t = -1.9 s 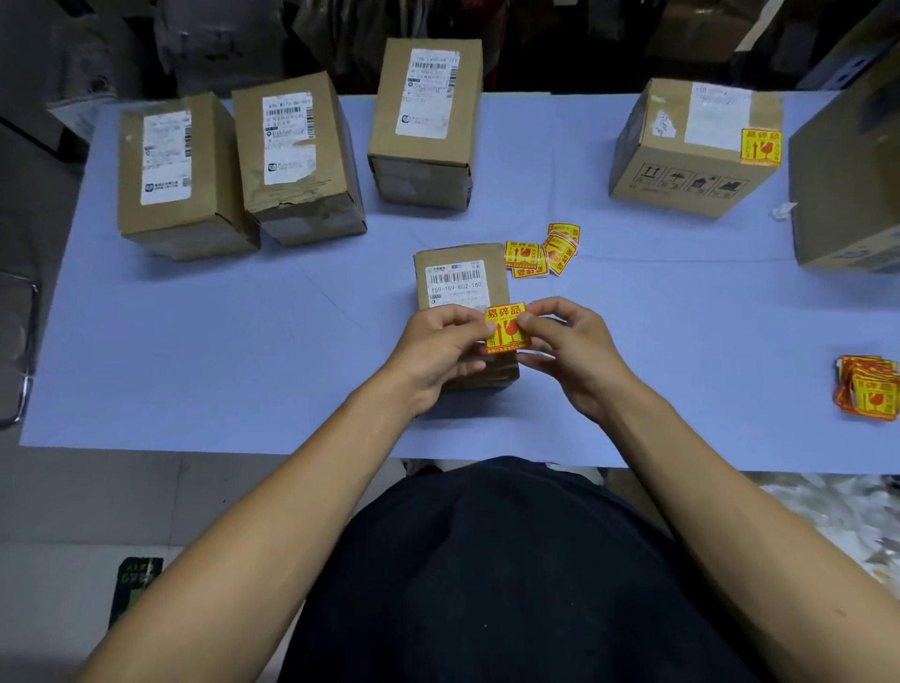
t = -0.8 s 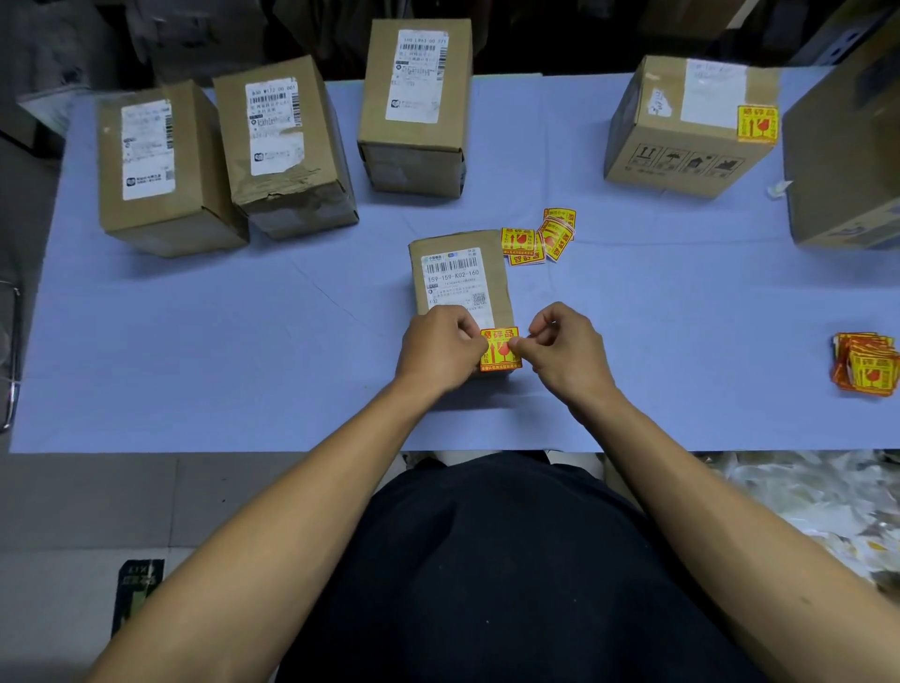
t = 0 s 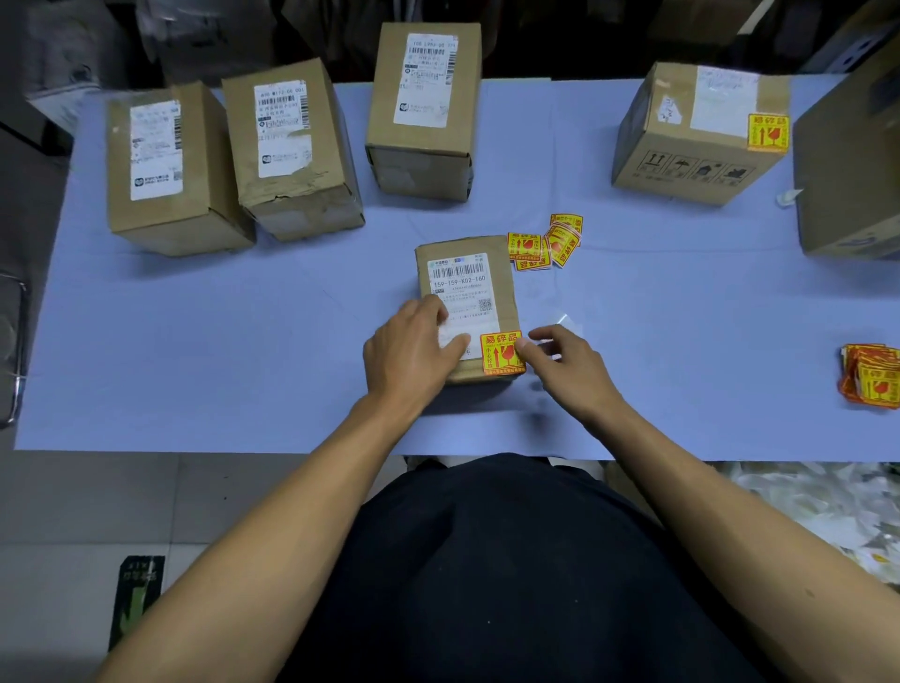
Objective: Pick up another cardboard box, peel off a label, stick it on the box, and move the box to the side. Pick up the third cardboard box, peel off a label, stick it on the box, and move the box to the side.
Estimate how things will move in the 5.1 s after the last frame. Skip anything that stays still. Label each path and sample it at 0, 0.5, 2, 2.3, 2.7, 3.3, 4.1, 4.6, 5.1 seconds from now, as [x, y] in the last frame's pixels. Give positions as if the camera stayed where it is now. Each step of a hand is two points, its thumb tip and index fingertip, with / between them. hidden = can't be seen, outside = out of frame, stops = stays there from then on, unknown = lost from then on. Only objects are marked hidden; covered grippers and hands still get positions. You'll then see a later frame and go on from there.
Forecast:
small narrow cardboard box: [468, 307] [468, 303] [554, 112] [551, 110] [553, 105] [552, 120] stops
large cardboard box with shipping label: [425, 108] [425, 108] [425, 108] [425, 108] [425, 108] [425, 108] [433, 141] [431, 250] [436, 287]
yellow fragile sticker: [502, 353] [574, 139] stops
left hand: [463, 332]/[439, 321] [452, 331]/[418, 325] [545, 112]/[537, 109] [537, 104]/[530, 102] [546, 66]/[522, 54] [412, 100]/[392, 57] [397, 114]/[381, 120] [396, 236]/[392, 227] [400, 281]/[364, 246]
right hand: [519, 335]/[526, 336] [491, 363]/[494, 338] [577, 91]/[565, 106] [572, 83]/[562, 98] [575, 77]/[599, 61] [438, 94]/[453, 55] [443, 110]/[470, 112] [440, 233]/[469, 217] [478, 269]/[495, 252]

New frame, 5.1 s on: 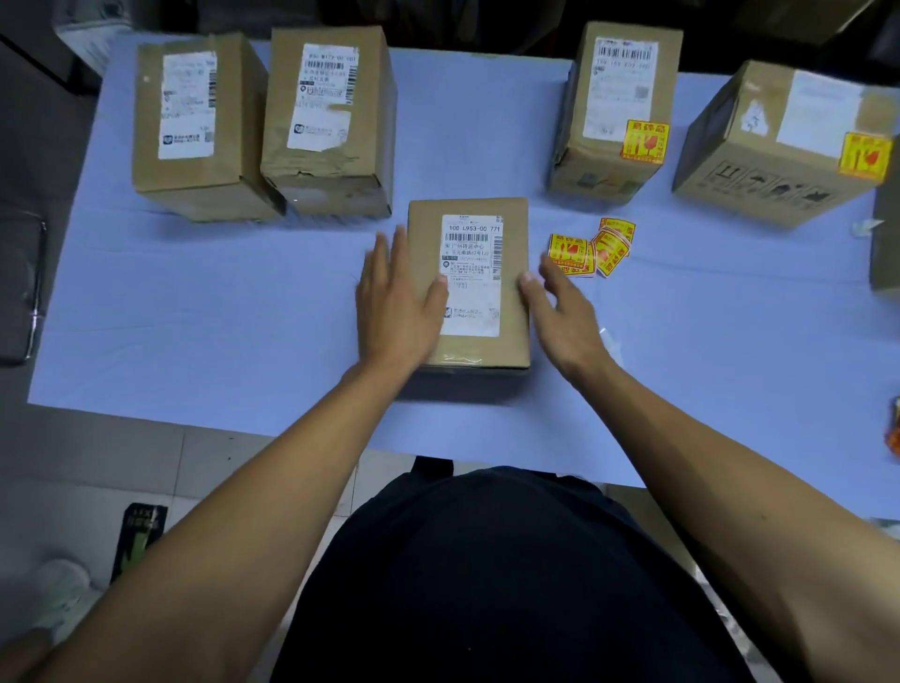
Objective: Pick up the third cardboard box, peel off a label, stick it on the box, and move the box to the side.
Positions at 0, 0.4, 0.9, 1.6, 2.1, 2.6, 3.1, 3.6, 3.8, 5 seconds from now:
yellow fragile sticker: [568, 252] [568, 252] [560, 255] [549, 248] [478, 187] [443, 206] [439, 211] [461, 195] [466, 205] [489, 222]
left hand: [437, 280]/[401, 236] [492, 263]/[481, 215] [493, 263]/[482, 216] [541, 243]/[539, 249] [456, 184]/[460, 189] [450, 199]/[456, 202] [442, 204]/[454, 207] [455, 204]/[447, 186] [462, 212]/[465, 196] [481, 212]/[492, 201]
right hand: [522, 275]/[540, 256] [570, 273]/[573, 238] [571, 263]/[562, 258] [549, 254]/[545, 245] [495, 203]/[492, 201] [457, 202]/[464, 204] [477, 197]/[467, 208] [470, 192]/[465, 210] [467, 195]/[458, 211] [490, 198]/[494, 215]

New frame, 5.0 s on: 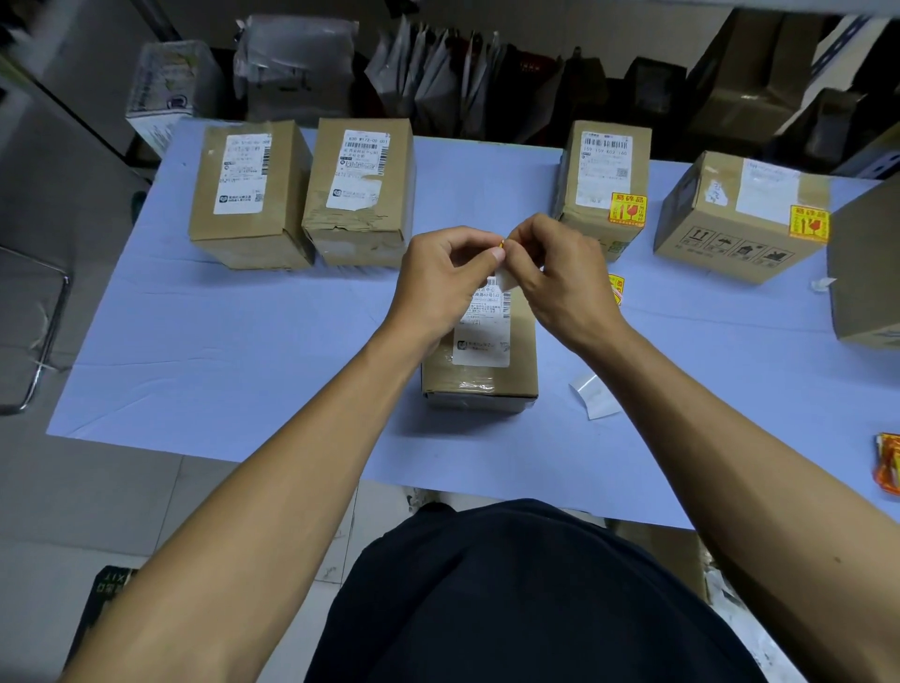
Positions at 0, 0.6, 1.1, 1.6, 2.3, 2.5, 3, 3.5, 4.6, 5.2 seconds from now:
yellow fragile sticker: [503, 262] [507, 267] [505, 268] [480, 276] [484, 297] [496, 303] [519, 297] [514, 330] [513, 369] [514, 373]
white sticker backing paper: hidden hidden [509, 278] [564, 309] [583, 387] hidden hidden hidden hidden hidden
left hand: [498, 252]/[508, 243] [497, 248]/[510, 239] [503, 252]/[516, 252] [453, 267]/[467, 270] [462, 281]/[478, 282] [471, 292]/[486, 294] [489, 279]/[493, 285] [499, 335]/[501, 338] [496, 361]/[493, 370] [492, 366]/[490, 377]
right hand: [507, 240]/[510, 254] [513, 240]/[512, 253] [514, 251]/[520, 263] [592, 305]/[592, 325] [601, 368]/[594, 354] [547, 313]/[534, 306] [527, 293]/[528, 294] [530, 331]/[530, 331] [525, 370]/[558, 363] [523, 370]/[556, 363]

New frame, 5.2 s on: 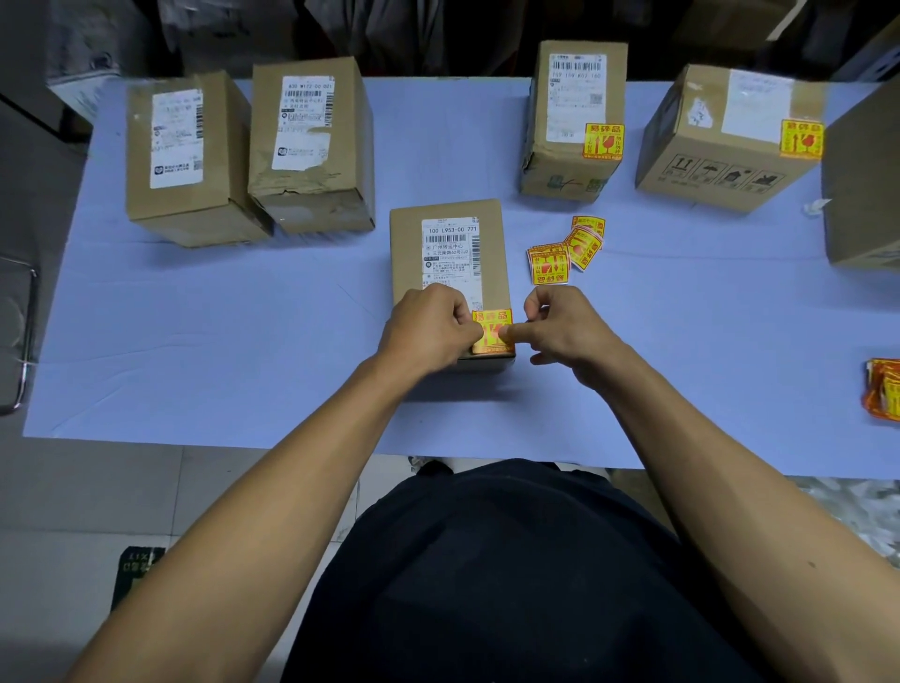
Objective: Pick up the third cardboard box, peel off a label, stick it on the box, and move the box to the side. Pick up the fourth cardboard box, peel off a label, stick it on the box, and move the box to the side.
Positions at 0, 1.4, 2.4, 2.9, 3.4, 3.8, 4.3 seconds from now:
large cardboard box with shipping label: [451, 282] [452, 222] [444, 96] [444, 107] stops
worn cardboard box with torn label: [311, 142] [311, 142] [311, 142] [311, 142] [318, 142] [332, 153] [334, 166]
yellow fragile sticker: [491, 332] [471, 130] stops
left hand: [464, 328]/[463, 340] [437, 237]/[417, 214] [428, 89]/[413, 92] [374, 80]/[353, 24] [280, 142]/[259, 106] [306, 183]/[285, 138] [298, 174]/[277, 151]
right hand: [498, 329]/[532, 319] [480, 242]/[500, 221] [460, 88]/[486, 103] [438, 77]/[462, 23] [326, 134]/[338, 89] [324, 188]/[344, 142] [340, 166]/[374, 130]

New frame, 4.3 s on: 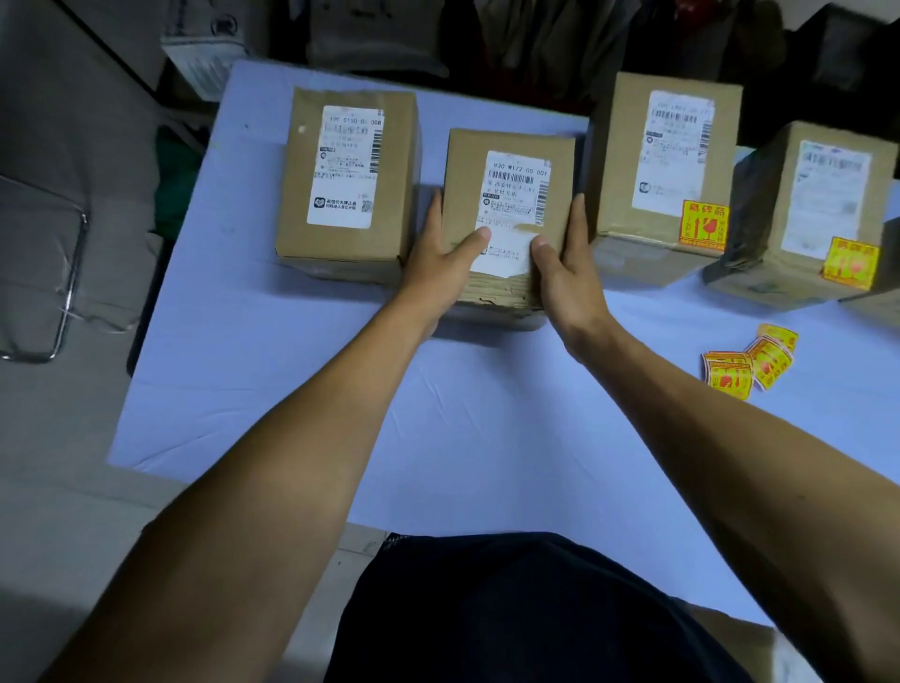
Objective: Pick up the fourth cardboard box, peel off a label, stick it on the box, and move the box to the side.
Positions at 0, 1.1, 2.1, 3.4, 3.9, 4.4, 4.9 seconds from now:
worn cardboard box with torn label: [506, 223] [609, 381] [621, 402] stops
yellow fragile sticker: [727, 375] [727, 375] [726, 377] [679, 383] [653, 375] [657, 400] [660, 403]
left hand: [482, 239]/[452, 200] [602, 414]/[558, 350] [640, 404]/[647, 349] [678, 379]/[672, 382] [676, 363]/[678, 363] [688, 402]/[694, 403] [679, 386]/[688, 390]
right hand: [538, 242]/[578, 200] [684, 418]/[704, 371] [715, 382]/[744, 381] [690, 399]/[706, 379] [682, 390]/[694, 394] [692, 381]/[695, 396] [702, 384]/[710, 411]

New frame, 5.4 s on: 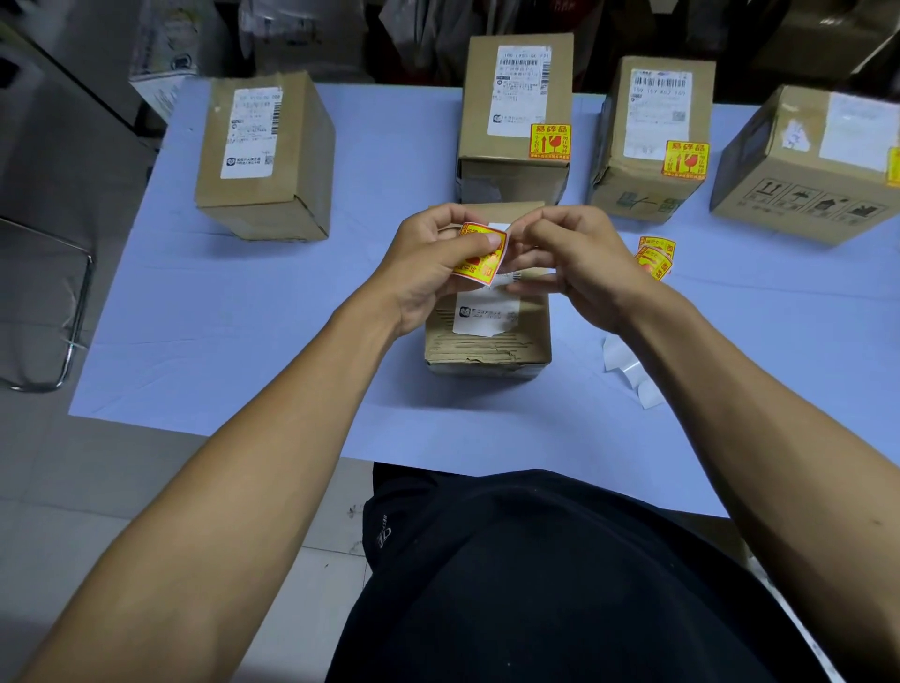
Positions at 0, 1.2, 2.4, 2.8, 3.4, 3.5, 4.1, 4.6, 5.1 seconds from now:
yellow fragile sticker: [481, 253] [509, 252] [522, 248] [522, 233] [531, 273] [534, 285] [526, 331] stops
white sticker backing paper: hidden [511, 271] [607, 342] stops
left hand: [496, 244]/[486, 229] [509, 240]/[509, 250] [493, 243]/[496, 248] [505, 236]/[512, 243] [512, 273]/[510, 276] [513, 285]/[510, 290] [503, 327]/[502, 338] [509, 327]/[502, 337] [490, 307]/[459, 257]
right hand: [515, 234]/[506, 242] [518, 238]/[508, 247] [611, 289]/[598, 265] [545, 253]/[542, 251] [546, 281]/[555, 281] [550, 293]/[556, 289] [545, 327]/[545, 333] [547, 326]/[548, 338] [508, 301]/[526, 284]

